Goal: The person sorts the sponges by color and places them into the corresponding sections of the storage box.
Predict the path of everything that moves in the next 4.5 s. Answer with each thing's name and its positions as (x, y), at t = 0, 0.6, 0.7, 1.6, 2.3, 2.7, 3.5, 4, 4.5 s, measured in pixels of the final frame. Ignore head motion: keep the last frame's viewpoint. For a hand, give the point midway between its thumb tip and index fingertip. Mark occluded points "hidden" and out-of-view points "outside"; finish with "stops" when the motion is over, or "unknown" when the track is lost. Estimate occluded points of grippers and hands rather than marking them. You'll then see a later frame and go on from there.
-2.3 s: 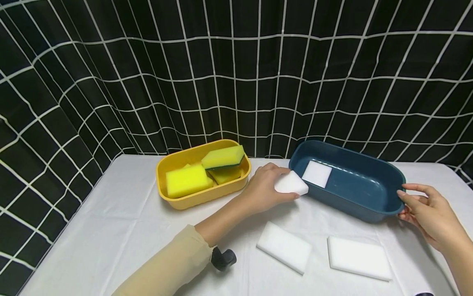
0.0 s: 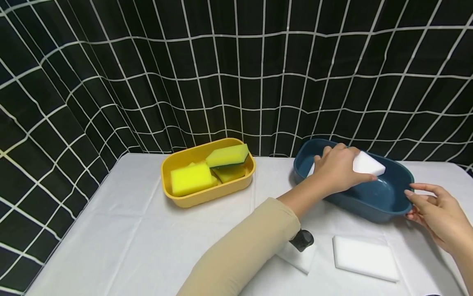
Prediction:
white sponge: (367, 164) (381, 163) (380, 163) (360, 187) stops
left hand: (367, 164) (378, 163) (378, 162) (368, 157) (358, 170) (354, 182) (330, 208) (316, 223) (307, 230)

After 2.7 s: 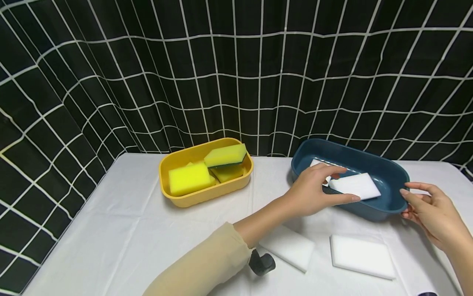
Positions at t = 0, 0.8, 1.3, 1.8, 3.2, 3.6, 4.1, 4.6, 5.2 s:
white sponge: (288, 247) (288, 247) (288, 247) (288, 247) (291, 246) (300, 235) (312, 214) (317, 199) (322, 184)
left hand: (351, 182) (327, 207) (313, 222) (305, 229) (298, 235) (304, 225) (316, 207) (319, 194) (323, 180)

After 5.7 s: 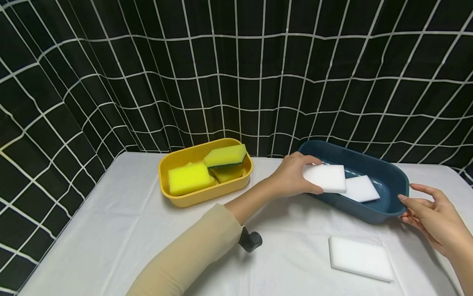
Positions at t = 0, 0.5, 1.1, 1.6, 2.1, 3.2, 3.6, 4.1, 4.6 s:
white sponge: (324, 178) (332, 168) (337, 158) (334, 163) (325, 172) stops
left hand: (325, 175) (330, 166) (333, 156) (333, 156) (329, 162) (345, 192) (353, 213) (354, 236) (353, 248)

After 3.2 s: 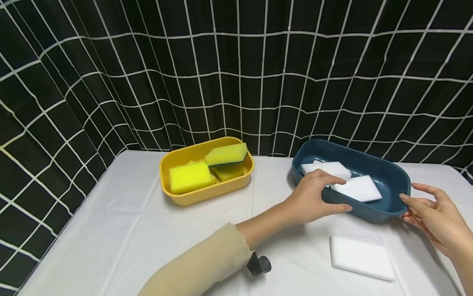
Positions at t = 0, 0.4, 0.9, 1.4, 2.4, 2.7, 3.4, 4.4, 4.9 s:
white sponge: (362, 257) (362, 257) (362, 257) (362, 257) (365, 252) (367, 239) (372, 211) (365, 178) (368, 176)
left hand: (347, 192) (354, 212) (356, 235) (354, 247) (353, 239) (355, 228) (360, 205) (355, 177) (357, 175)

